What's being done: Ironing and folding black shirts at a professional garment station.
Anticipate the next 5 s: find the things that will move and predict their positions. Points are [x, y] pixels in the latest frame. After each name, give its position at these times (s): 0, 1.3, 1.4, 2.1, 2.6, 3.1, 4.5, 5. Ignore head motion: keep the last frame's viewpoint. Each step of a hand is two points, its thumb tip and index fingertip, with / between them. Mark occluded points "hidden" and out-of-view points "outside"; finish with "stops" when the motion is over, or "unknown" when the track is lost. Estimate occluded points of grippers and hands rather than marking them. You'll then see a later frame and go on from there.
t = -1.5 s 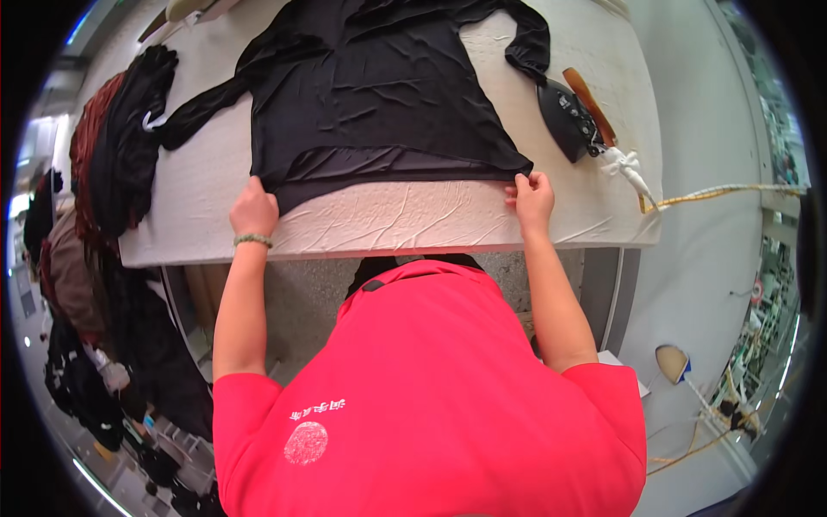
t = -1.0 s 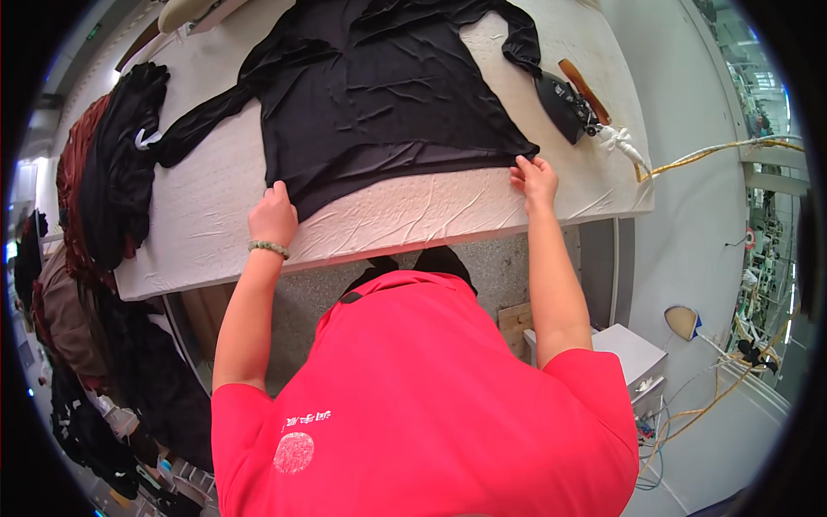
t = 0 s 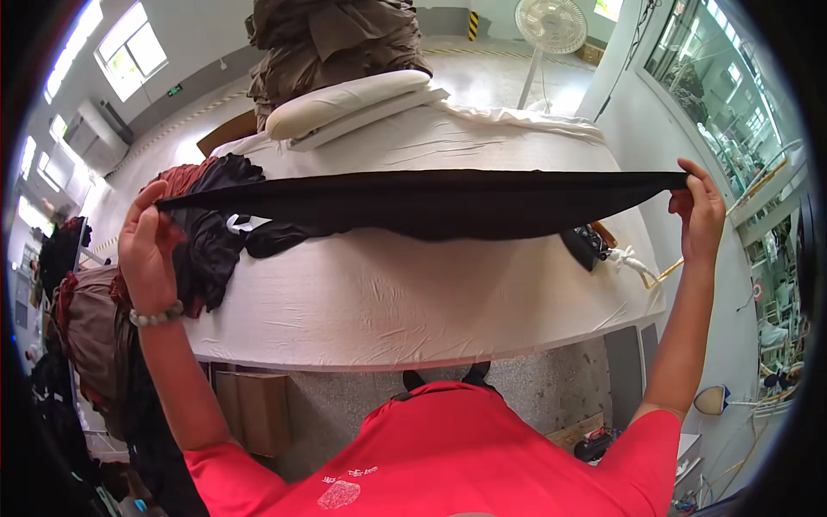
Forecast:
black satin shirt: [433, 204] [413, 200] [406, 200] [425, 178] [464, 260] [370, 123] [444, 224] [447, 195]
left hand: [151, 204]/[159, 182] [185, 190]/[182, 185] [189, 189]/[183, 186] [132, 182]/[135, 178] [116, 217]/[127, 217] unknown
right hand: [694, 176]/[683, 160] [698, 149]/[685, 135] [694, 152]/[682, 136] [744, 183]/[738, 166] [753, 260]/[749, 243] [651, 94]/[634, 84] [556, 250]/[569, 258] [597, 208]/[605, 222]

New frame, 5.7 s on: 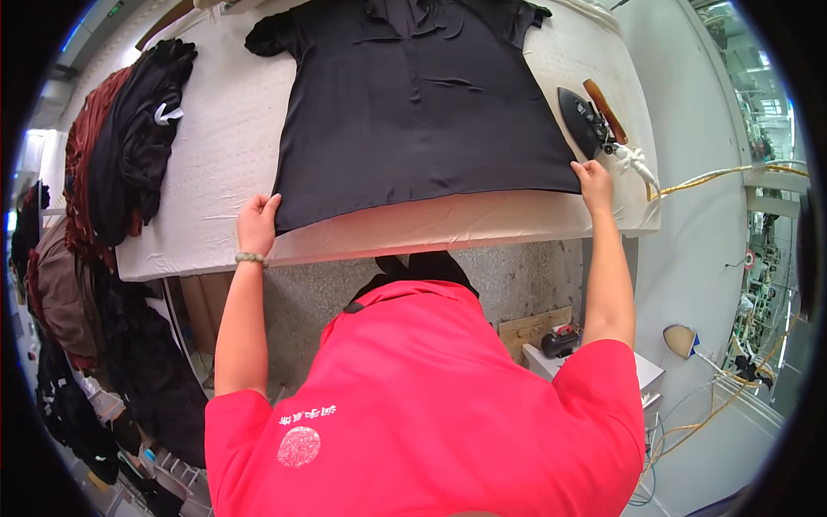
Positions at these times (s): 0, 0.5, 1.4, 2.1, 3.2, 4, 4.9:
black satin shirt: [420, 101] [418, 103] [411, 61] [407, 69] [411, 67] [406, 135] [408, 116]
left hand: [275, 193]/[274, 205] [310, 185]/[303, 168] outside outside [393, 13]/[408, 7] [401, 24]/[405, 12] [407, 36]/[405, 31]
right hand: [573, 164]/[580, 174] [544, 174]/[563, 152] outside outside [412, 9]/outside [413, 222]/[425, 204] [435, 193]/[430, 203]

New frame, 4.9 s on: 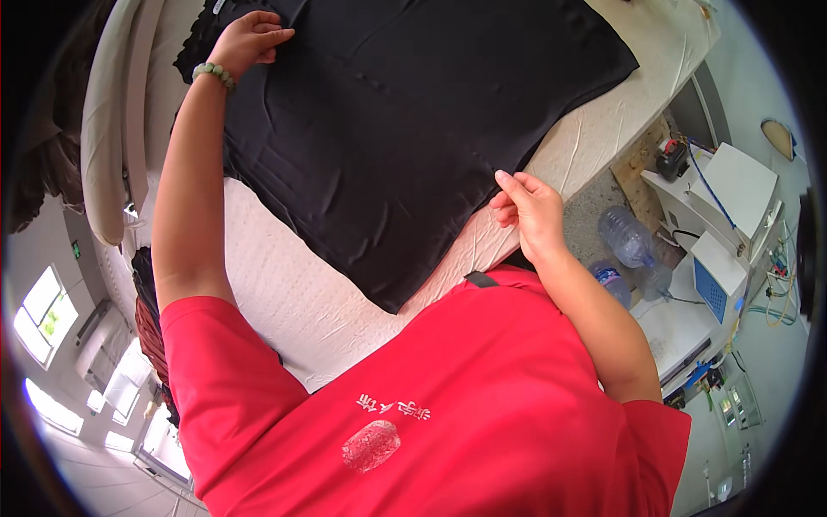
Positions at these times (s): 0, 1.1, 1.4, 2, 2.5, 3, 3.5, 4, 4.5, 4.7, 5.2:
black satin shirt: [394, 110] [368, 82] [368, 82] [368, 76] [358, 59] [369, 72] [386, 73] stops
left hand: [289, 29]/[281, 23] [309, 202]/[285, 172] [310, 156]/[283, 134] [256, 40]/[241, 21] [240, 7]/outside outside/[232, 7] [267, 22]/outside [344, 61]/[312, 34] [336, 56]/[300, 35] [320, 46]/[285, 30] [483, 199]/[473, 174]
right hand: [501, 173]/[502, 185] [446, 114]/[421, 74] [370, 27]/outside [282, 5]/outside [389, 143]/[335, 115] [456, 204]/[406, 184] [452, 202]/[401, 179] [453, 183]/[410, 164] [472, 207]/[441, 159] [484, 218]/[452, 172] [569, 114]/[563, 104]

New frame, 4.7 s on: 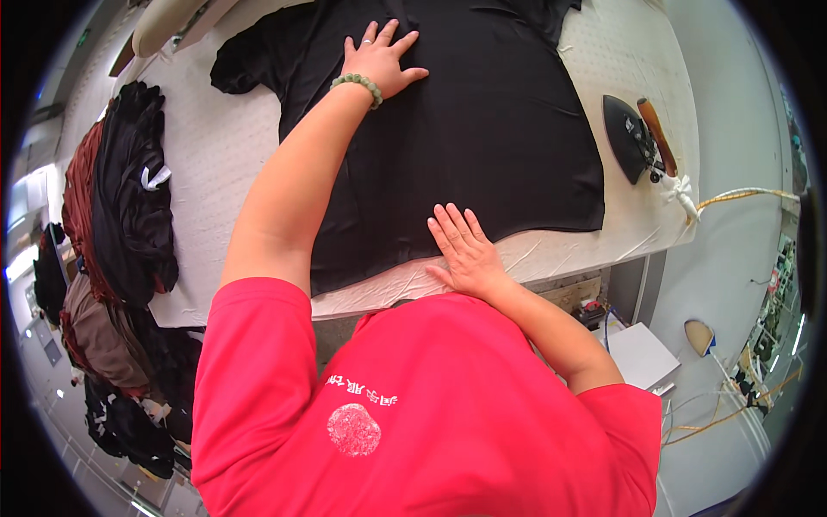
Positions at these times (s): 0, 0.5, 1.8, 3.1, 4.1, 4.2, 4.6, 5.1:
black satin shirt: [433, 114] [433, 114] [432, 128] [430, 147] [412, 160] [413, 163] [412, 151] [431, 118]
left hand: [419, 64]/[409, 32] [442, 250]/[449, 228] [450, 253]/[450, 251] [303, 242]/[293, 252] [296, 275]/[288, 264] [309, 269]/[305, 257] [372, 242]/[374, 219] [415, 177]/[410, 144]
right hand: [430, 265]/[433, 217] [538, 231]/[538, 222] [593, 204]/[596, 209] [462, 241]/[475, 233] [467, 242]/[481, 235] [467, 242]/[481, 235] [461, 239]/[472, 229] [466, 174]/[473, 139]

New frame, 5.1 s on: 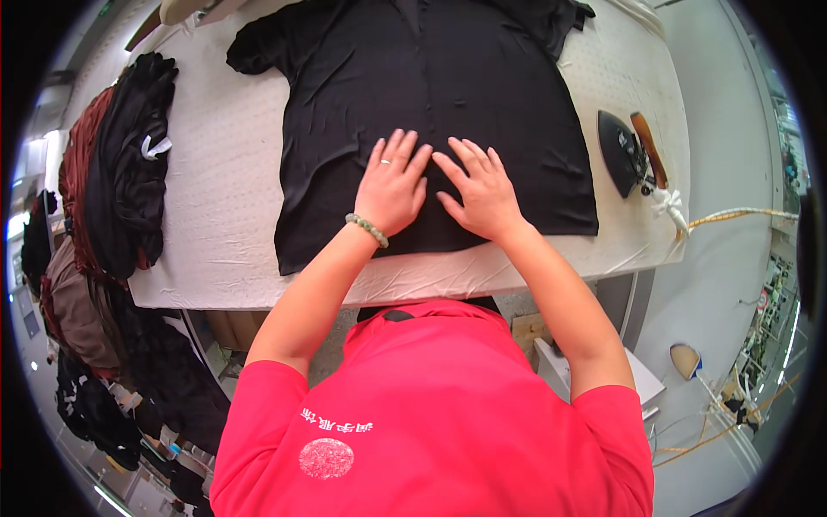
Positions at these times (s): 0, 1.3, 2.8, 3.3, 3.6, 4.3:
steam iron with wooden handle: [628, 154] [628, 154] [618, 141] [621, 184] stops
left hand: [411, 172]/[409, 138] [448, 229]/[453, 187] [622, 476]/[641, 465] [607, 480]/[631, 464] [543, 473]/[560, 477] [456, 249]/[447, 215]
right hand: [461, 173]/[470, 138] [475, 230]/[473, 193] [626, 132]/[644, 118] [629, 175]/[639, 180] [630, 179]/[640, 191] [629, 178]/[638, 191]

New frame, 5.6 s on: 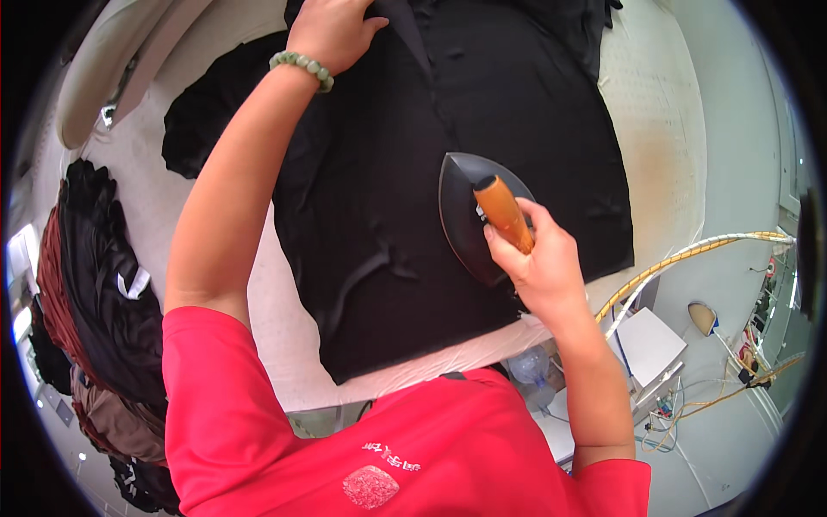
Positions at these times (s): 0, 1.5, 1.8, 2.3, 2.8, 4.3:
black satin shirt: [413, 162] [405, 141] [400, 141] [404, 139] [411, 142] [434, 179]
steam iron with wooden handle: [487, 217] [480, 104] [453, 60] [471, 55] [443, 34] [503, 169]
left hand: [394, 14]/[382, 0] [419, 1]/outside outside outside outside [419, 133]/[426, 88]
right hand: [492, 232]/[520, 202] [488, 91]/[504, 100] [457, 37]/[483, 62] [476, 42]/[498, 53] [451, 16]/[468, 13] [520, 174]/[536, 142]

